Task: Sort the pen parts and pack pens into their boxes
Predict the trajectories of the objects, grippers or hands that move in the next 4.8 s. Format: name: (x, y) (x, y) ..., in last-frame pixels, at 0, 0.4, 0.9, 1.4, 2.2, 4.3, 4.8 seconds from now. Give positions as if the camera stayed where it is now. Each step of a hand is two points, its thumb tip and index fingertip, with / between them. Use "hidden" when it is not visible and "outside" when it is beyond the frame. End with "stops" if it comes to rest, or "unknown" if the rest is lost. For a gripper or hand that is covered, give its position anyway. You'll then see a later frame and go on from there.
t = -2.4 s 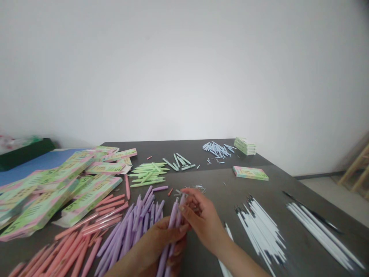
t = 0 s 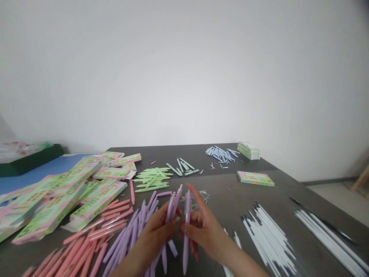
bunch of purple pens: (169, 219) (166, 222) (169, 228) (170, 233) (132, 205) hidden hidden
purple pen: (187, 231) (188, 230) (192, 209) (195, 216) hidden hidden hidden
purple pen: hidden hidden hidden hidden (170, 242) (162, 231) (165, 230)
left hand: (181, 218)/(181, 212) (179, 211)/(178, 209) (181, 211)/(187, 217) (177, 210)/(191, 211) (143, 185)/(137, 203) unknown
right hand: (182, 227)/(190, 189) (186, 224)/(191, 190) (192, 211)/(193, 189) (193, 205)/(193, 213) (182, 233)/(177, 225) (161, 268)/(152, 265) (170, 240)/(165, 236)

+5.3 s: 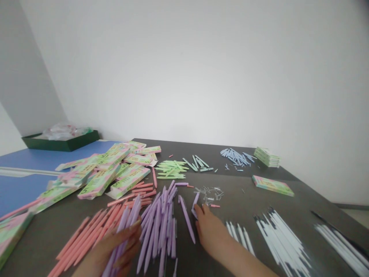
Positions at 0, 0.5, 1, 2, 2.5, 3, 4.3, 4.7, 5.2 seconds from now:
bunch of purple pens: hidden (170, 188) (170, 189) (184, 200) (151, 179) (150, 181) (160, 191) (162, 190) (177, 200)
purple pen: (187, 219) (184, 213) (189, 207) (193, 203) hidden hidden hidden hidden hidden
purple pen: hidden hidden hidden hidden hidden hidden hidden (193, 216) (207, 196)
right hand: (201, 222)/(195, 205) (189, 224)/(190, 224) (193, 207)/(189, 221) (194, 208)/(186, 220) (197, 205)/(191, 204) (176, 214)/(168, 211) (170, 220)/(172, 219) (186, 214)/(183, 212) (204, 197)/(204, 198)

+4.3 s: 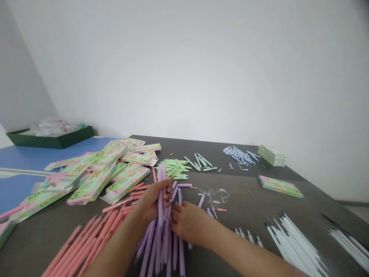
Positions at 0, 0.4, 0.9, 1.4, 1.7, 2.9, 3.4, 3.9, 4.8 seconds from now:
bunch of purple pens: (162, 196) (165, 195) (183, 209) (188, 208) (187, 209) (152, 185) (151, 188) (159, 192) (197, 219)
purple pen: hidden (203, 229) (220, 205) (222, 207) (220, 208) (205, 237) (210, 242) stops
purple pen: hidden hidden hidden hidden hidden (181, 245) (181, 245) (180, 240) (212, 219)
left hand: (174, 180)/(170, 186) (179, 182)/(179, 186) (194, 194)/(199, 195) (196, 198)/(199, 197) (192, 197)/(197, 197) (159, 172)/(156, 174) (160, 173)/(154, 178) (172, 178)/(172, 180) (214, 220)/(219, 226)
right hand: (174, 227)/(176, 227) (194, 224)/(190, 221) (215, 205)/(214, 205) (216, 208)/(214, 207) (218, 206)/(216, 210) (205, 247)/(202, 228) outside outside (228, 185)/(229, 186)

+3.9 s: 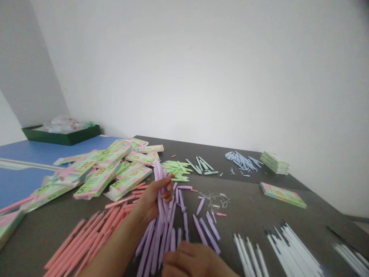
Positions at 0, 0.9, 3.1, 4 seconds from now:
bunch of purple pens: (161, 191) (197, 219) (10, 202) (180, 186)
purple pen: (179, 239) (211, 221) hidden hidden
left hand: (174, 178)/(174, 180) (213, 222)/(217, 228) (37, 177)/(13, 189) (198, 192)/(192, 174)
right hand: outside (229, 189)/(229, 190) (87, 196)/(85, 192) (227, 218)/(225, 203)

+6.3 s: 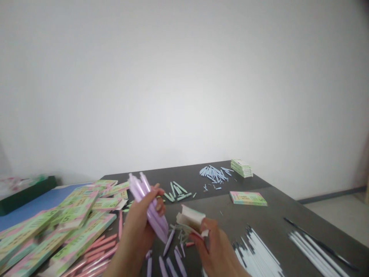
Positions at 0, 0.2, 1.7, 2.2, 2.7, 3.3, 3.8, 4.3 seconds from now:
bunch of purple pens: (149, 206) (162, 209) (172, 213) (171, 208) (174, 210) (184, 210) (187, 208) (179, 211)
green and pink pen box: (192, 223) (193, 227) (209, 231) (207, 231) (203, 229) (196, 231) (186, 255) (183, 254)
left hand: (163, 189)/(159, 193) (160, 188)/(160, 190) (191, 208)/(179, 202) (187, 197)/(180, 192) (193, 209)/(177, 193) (187, 203)/(190, 193) (202, 197)/(200, 193) (191, 178)/(187, 171)
right hand: (195, 235)/(196, 232) (191, 237)/(189, 236) (197, 228)/(188, 209) (194, 230)/(186, 214) (195, 235)/(194, 218) (195, 231)/(194, 222) (187, 240)/(186, 229) (186, 250)/(184, 236)

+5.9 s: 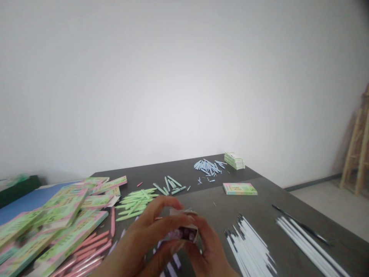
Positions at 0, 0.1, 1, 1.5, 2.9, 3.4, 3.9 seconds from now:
bunch of purple pens: (178, 233) (173, 229) (171, 240) (161, 261) (155, 248) (158, 258) (173, 251)
green and pink pen box: (183, 232) (184, 233) (180, 233) (169, 238) (159, 236) (161, 235) (163, 238)
left hand: (180, 242)/(197, 225) (175, 233)/(186, 219) (183, 257)/(180, 207) (175, 245)/(184, 229) (165, 244)/(177, 239) (166, 245)/(173, 224) (156, 247)/(177, 226)
right hand: (187, 241)/(183, 220) (185, 243)/(182, 224) (185, 250)/(180, 233) (185, 243)/(179, 239) (174, 239)/(164, 237) (184, 237)/(179, 239) (184, 228)/(180, 236)

